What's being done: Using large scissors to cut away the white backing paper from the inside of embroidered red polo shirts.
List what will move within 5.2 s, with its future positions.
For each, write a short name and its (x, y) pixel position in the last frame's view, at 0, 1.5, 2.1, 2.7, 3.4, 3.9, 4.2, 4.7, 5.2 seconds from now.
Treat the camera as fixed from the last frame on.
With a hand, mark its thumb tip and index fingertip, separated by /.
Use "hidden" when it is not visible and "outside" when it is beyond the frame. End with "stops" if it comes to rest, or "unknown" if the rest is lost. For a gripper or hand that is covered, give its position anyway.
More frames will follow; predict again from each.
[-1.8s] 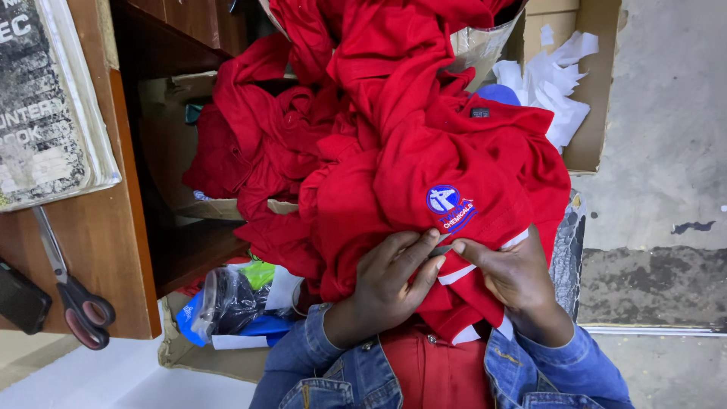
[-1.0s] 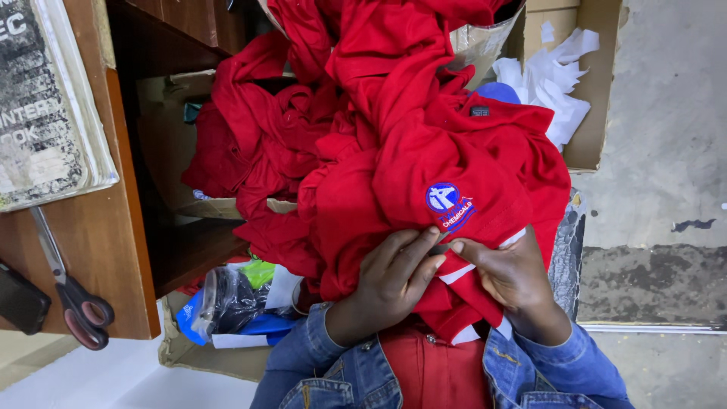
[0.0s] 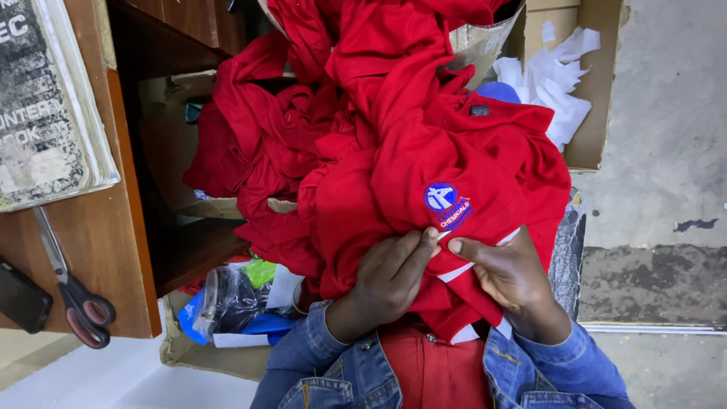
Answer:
small metal thread snips: (437, 240) hidden hidden outside (324, 77) (361, 213) (389, 317) (456, 361) (452, 311)
red embroidered polo shirt: (435, 170) (423, 196) (539, 170) stops
red embroidered polo shirt: hidden outside outside outside (362, 161) (386, 161) (374, 170) (394, 189) (413, 165)
left hand: (434, 246)/(437, 232) (401, 336)/(427, 320) (332, 90)/(351, 94) outside (455, 289)/(456, 276) (442, 276)/(418, 235) (391, 287)/(397, 266) (460, 321)/(445, 325) (427, 285)/(431, 252)
right hand: (450, 241)/(454, 197) (500, 260)/(499, 253) (550, 207)/(524, 208) (372, 211)/(365, 204) (465, 265)/(427, 238) (483, 231)/(465, 212) (526, 269)/(464, 258) (451, 273)/(440, 210) (452, 246)/(451, 216)

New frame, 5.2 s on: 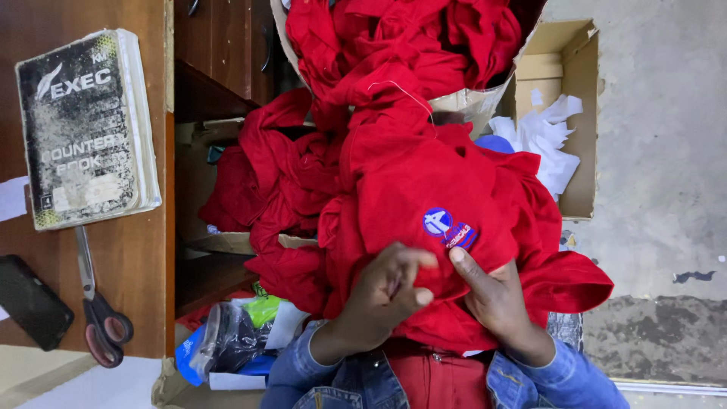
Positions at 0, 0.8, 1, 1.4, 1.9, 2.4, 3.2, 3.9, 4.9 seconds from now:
small metal thread snips: (453, 321) (448, 261) (447, 260) (449, 262) (449, 264) (448, 262) (451, 257) (445, 256) (446, 249)
left hand: (430, 291)/(434, 265) (441, 271)/(442, 248) (442, 272)/(442, 247) (444, 273)/(443, 249) (443, 275)/(444, 249) (443, 273)/(444, 247) (440, 264)/(454, 246) (442, 265)/(447, 242) (439, 259)/(446, 238)
right hand: (453, 266)/(451, 237) (479, 245)/(477, 225) (478, 247)/(476, 231) (477, 248)/(473, 233) (476, 249)/(474, 231) (476, 249)/(477, 226) (478, 244)/(481, 235) (475, 245)/(481, 233) (476, 250)/(485, 228)

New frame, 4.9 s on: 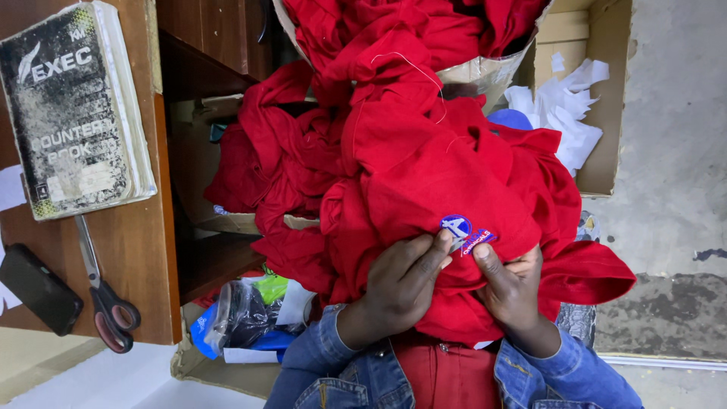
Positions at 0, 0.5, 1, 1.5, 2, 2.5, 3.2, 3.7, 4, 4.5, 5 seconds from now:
small metal thread snips: (453, 247) (453, 257) (456, 259) (451, 253) (452, 252) (433, 242) (449, 242) (480, 271) (476, 275) (475, 263) (478, 261)
left hand: (445, 256)/(453, 235) (447, 267)/(453, 240) (445, 266)/(458, 246) (440, 262)/(451, 238) (441, 260)/(452, 236) (420, 251)/(438, 225) (442, 252)/(449, 235) (472, 281)/(478, 257) (468, 285)/(478, 259) (467, 276)/(471, 246) (473, 276)/(472, 244)
right hand: (486, 243)/(497, 219) (488, 239)/(499, 224) (485, 241)/(494, 228) (482, 243)/(493, 231) (483, 240)/(492, 229) (484, 240)/(494, 226) (474, 244)/(486, 230) (506, 231)/(497, 215) (499, 212)/(499, 202) (488, 221)/(499, 206) (497, 220)/(503, 232)

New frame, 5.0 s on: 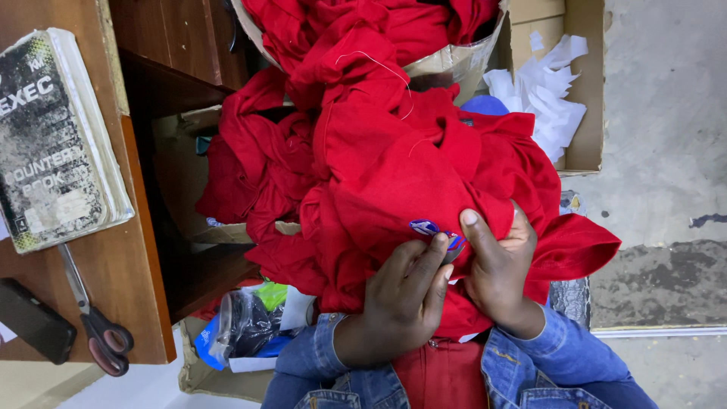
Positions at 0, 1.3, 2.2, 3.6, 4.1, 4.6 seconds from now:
small metal thread snips: (450, 253) (445, 251) (450, 246) (440, 250) (435, 250) (425, 238)
left hand: (447, 269)/(442, 238) (444, 263)/(443, 237) (425, 263)/(443, 239) (433, 262)/(432, 238) (431, 256)/(436, 237) (426, 248)/(421, 220)
right hand: (469, 210)/(476, 221) (464, 209)/(478, 229) (465, 210)/(474, 227) (464, 210)/(473, 221) (463, 216)/(477, 230) (452, 226)/(479, 210)

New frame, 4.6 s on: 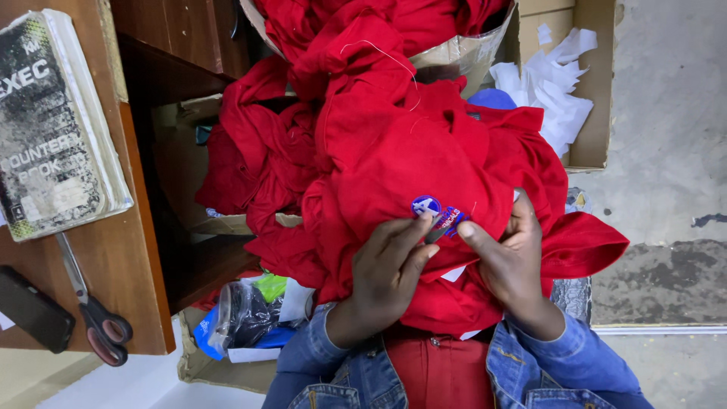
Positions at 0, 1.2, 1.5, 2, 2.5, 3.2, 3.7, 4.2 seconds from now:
small metal thread snips: (432, 234) (441, 255) (447, 255) (444, 251) (441, 250) (442, 248) (440, 255) (335, 125)
red embroidered polo shirt: (406, 165) (407, 165) (408, 165) (408, 167) (409, 166) (408, 167) (406, 167) (393, 192)
left hand: (433, 244)/(429, 215) (439, 266)/(433, 242) (443, 266)/(440, 245) (436, 263)/(436, 248) (434, 261)/(433, 247) (436, 263)/(435, 245) (442, 273)/(436, 243) (342, 158)/(346, 132)
right hand: (459, 223)/(487, 206) (468, 212)/(495, 206) (469, 213)/(496, 207) (469, 214)/(498, 210) (471, 216)/(499, 210) (470, 215)/(502, 212) (477, 212)/(480, 200) (452, 312)/(462, 297)

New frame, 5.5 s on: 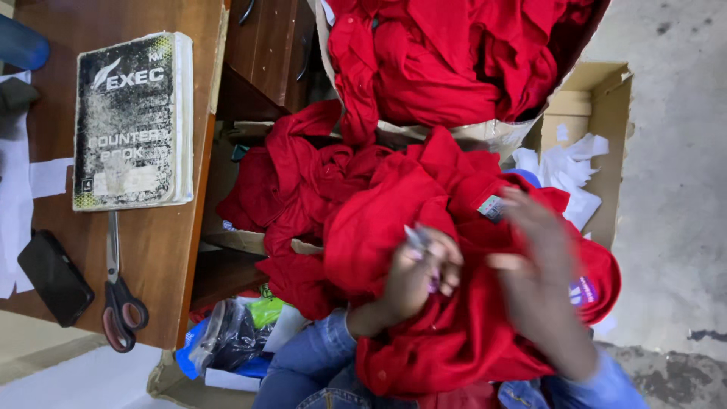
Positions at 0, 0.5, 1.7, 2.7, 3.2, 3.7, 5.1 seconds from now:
small metal thread snips: (416, 240) (363, 107) (333, 229) hidden hidden hidden (430, 304)
red embroidered polo shirt: (443, 278) (530, 310) stops
red embroidered polo shirt: (358, 68) (352, 56) (475, 186) (434, 227) (447, 227) (422, 237) (420, 237)
left hand: (439, 242)/(451, 257) (363, 98)/(365, 81) (352, 209)/(366, 200) (378, 300)/(372, 296) (363, 278)/(362, 277) (295, 281)/(343, 279) (455, 309)/(451, 284)
right hand: (493, 252)/(497, 207) (419, 232)/(424, 200) (486, 302)/(484, 263) (471, 190)/(504, 142) (531, 192)/(531, 169) (490, 262)/(483, 261) (475, 298)/(469, 291)

